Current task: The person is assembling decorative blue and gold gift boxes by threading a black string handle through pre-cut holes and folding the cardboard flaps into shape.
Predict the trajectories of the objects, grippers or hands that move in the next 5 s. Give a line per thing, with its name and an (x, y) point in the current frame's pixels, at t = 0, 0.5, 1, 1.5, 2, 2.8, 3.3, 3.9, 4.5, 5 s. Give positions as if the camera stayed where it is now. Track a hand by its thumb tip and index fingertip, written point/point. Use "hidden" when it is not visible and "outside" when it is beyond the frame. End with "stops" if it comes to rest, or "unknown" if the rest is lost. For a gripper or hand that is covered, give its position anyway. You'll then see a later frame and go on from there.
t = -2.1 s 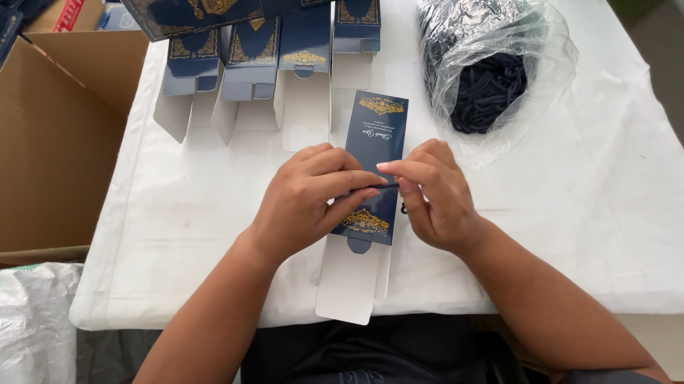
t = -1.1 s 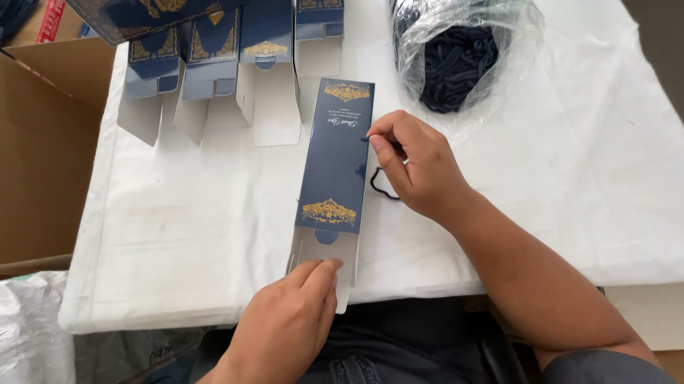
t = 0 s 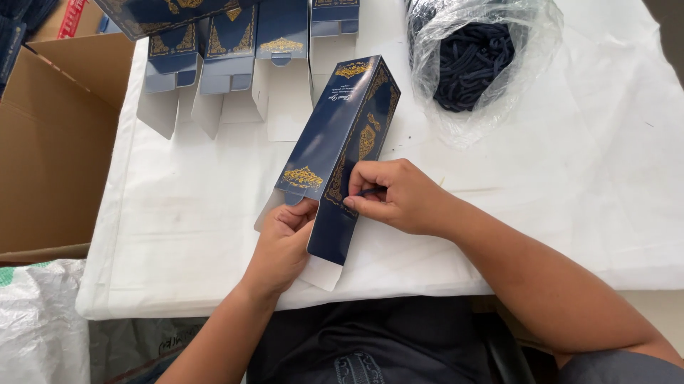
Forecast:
blue and gold gift box: (337, 155) (332, 152) (329, 151) stops
dark navy string handle: (374, 193) (368, 194) (366, 195) (367, 199) (368, 204) (368, 198) (365, 200) (360, 202) (369, 202) (366, 203)
left hand: (335, 213)/(343, 199) (342, 210)/(348, 197) (335, 202)/(338, 193) (325, 196)/(331, 192) (332, 195)/(338, 188) (337, 198)/(344, 202) (335, 204)/(341, 206) (328, 206)/(334, 214) (334, 203)/(341, 205) (338, 208)/(341, 215)
right hand: (350, 200)/(355, 201) (350, 200)/(355, 202) (345, 200)/(351, 200) (357, 188)/(356, 207) (354, 193)/(346, 186) (347, 200)/(352, 199) (346, 207)/(354, 207) stops

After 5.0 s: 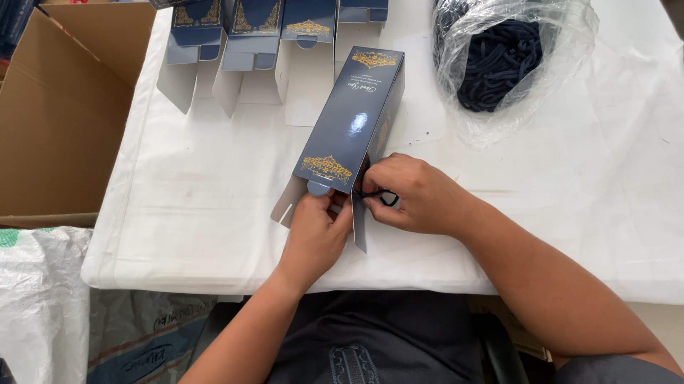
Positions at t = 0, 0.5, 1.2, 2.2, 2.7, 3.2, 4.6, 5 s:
dark navy string handle: (382, 194) (378, 196) (386, 216) (365, 199) (375, 195) stops
left hand: (353, 197)/(353, 204) (343, 194)/(349, 197) (333, 203)/(354, 193) (314, 242)/(316, 237) (330, 232)/(334, 225) (336, 245)/(318, 232) (344, 254)/(345, 247) (349, 250)/(348, 242)
right hand: (365, 197)/(371, 195) (364, 196)/(370, 195) (356, 249)/(324, 181) (323, 278)/(326, 227) (352, 241)/(345, 234) (353, 245)/(351, 242) (359, 250)/(355, 246) (354, 250)/(346, 247)

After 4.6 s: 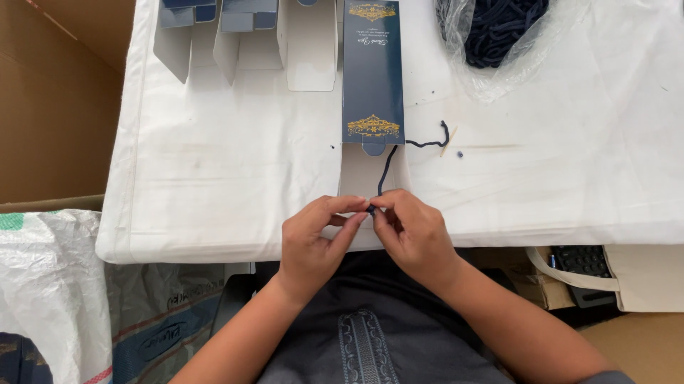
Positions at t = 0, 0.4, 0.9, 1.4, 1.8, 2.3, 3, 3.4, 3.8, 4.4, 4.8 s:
left hand: (363, 211)/(364, 204) (367, 208)/(366, 200) (362, 211)/(365, 211) (363, 218)/(363, 212) (356, 208)/(358, 207) (366, 218)/(368, 199) (364, 219)/(357, 217) (359, 218)/(357, 204) (356, 215)/(354, 213) (364, 223)/(361, 217) (358, 219)/(358, 218)
right hand: (376, 208)/(372, 204) (371, 208)/(363, 205) (372, 212)/(368, 204) (373, 214)/(367, 210) (368, 213)/(368, 209) (369, 206)/(361, 201) (367, 210)/(368, 209) (369, 213)/(372, 215) (368, 213)/(369, 218) (377, 215)/(372, 195) (366, 222)/(363, 217)

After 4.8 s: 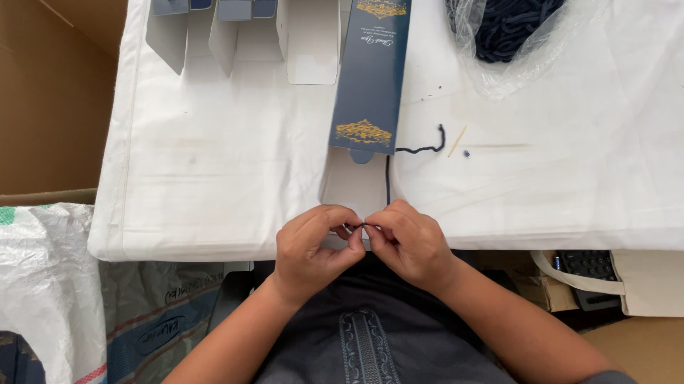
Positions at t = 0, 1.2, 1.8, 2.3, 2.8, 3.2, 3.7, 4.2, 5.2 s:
dark navy string handle: (388, 165) (392, 169) (394, 170) (393, 167) (394, 170) (391, 172) (397, 168) (404, 166) (396, 162)
left hand: (359, 223)/(358, 222) (366, 230)/(360, 228) (362, 233)/(354, 236) (365, 226)/(373, 221) (365, 231)/(358, 231) (361, 231)/(354, 232) (365, 229)/(366, 222) stops
right hand: (367, 225)/(364, 220) (374, 228)/(370, 228) (375, 231)/(371, 231) (380, 224)/(374, 229) (380, 228)/(377, 233) (381, 229)/(378, 233) (387, 221)/(380, 225) (390, 219)/(383, 221) (367, 225)/(371, 222)

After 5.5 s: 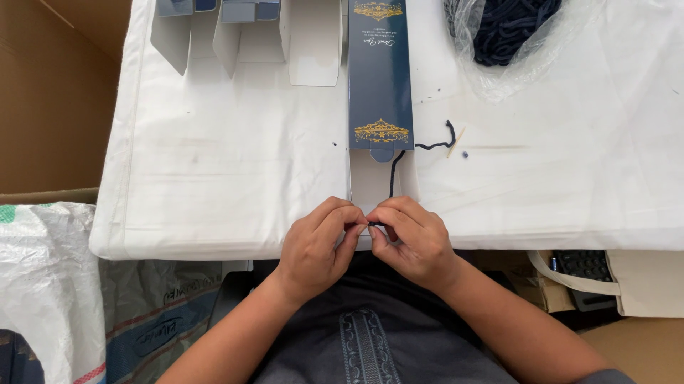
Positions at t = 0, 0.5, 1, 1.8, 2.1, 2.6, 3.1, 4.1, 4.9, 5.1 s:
dark navy string handle: (397, 160) (397, 158) (397, 158) (398, 157) (396, 158) (392, 162) (390, 164) (389, 162) (476, 116) (500, 139)
left hand: (360, 219)/(363, 221) (363, 225)/(361, 220) (357, 215)/(359, 215) (368, 232)/(361, 226) (359, 229)/(363, 234) (359, 229)/(352, 243) (371, 235)/(372, 211) (362, 224)/(358, 211) (354, 167)/(403, 125) (349, 156)/(410, 118)
right hand: (369, 222)/(369, 218) (370, 222)/(367, 216) (370, 220)/(371, 222) (373, 219)/(367, 219) (373, 219)/(367, 219) (366, 224)/(364, 225) (372, 225)/(367, 229) (389, 244)/(387, 226) (546, 95)/(542, 112) (539, 136)/(537, 128)

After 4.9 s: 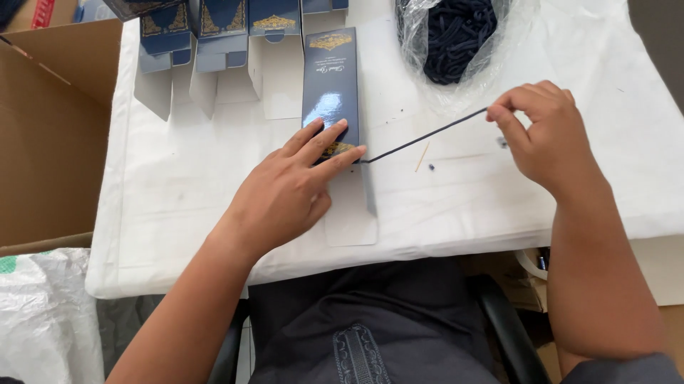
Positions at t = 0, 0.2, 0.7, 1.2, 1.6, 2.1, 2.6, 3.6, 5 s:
blue and gold gift box: (333, 117) (350, 119) (350, 119) (350, 119) (350, 119) (352, 122) (384, 145) (378, 146) (377, 152)
dark navy string handle: (433, 133) (455, 152) (462, 174) (420, 156) (380, 139) (448, 140) (426, 196) (401, 195) (396, 166)
left hand: (323, 190)/(362, 150) (318, 181)/(365, 143) (317, 172)/(307, 185) (327, 138)/(330, 133) (344, 202)/(310, 177) (303, 202)/(319, 166) (339, 216)/(357, 205) (352, 184)/(353, 164) (365, 190)/(372, 196)
right hand: (489, 110)/(490, 125) (487, 147)/(486, 140) (487, 164)/(472, 165) (312, 141)/(337, 145) (370, 117)/(364, 123) (440, 138)/(422, 148) (417, 187)/(397, 174) (372, 157)/(363, 160) (382, 183)/(385, 184)

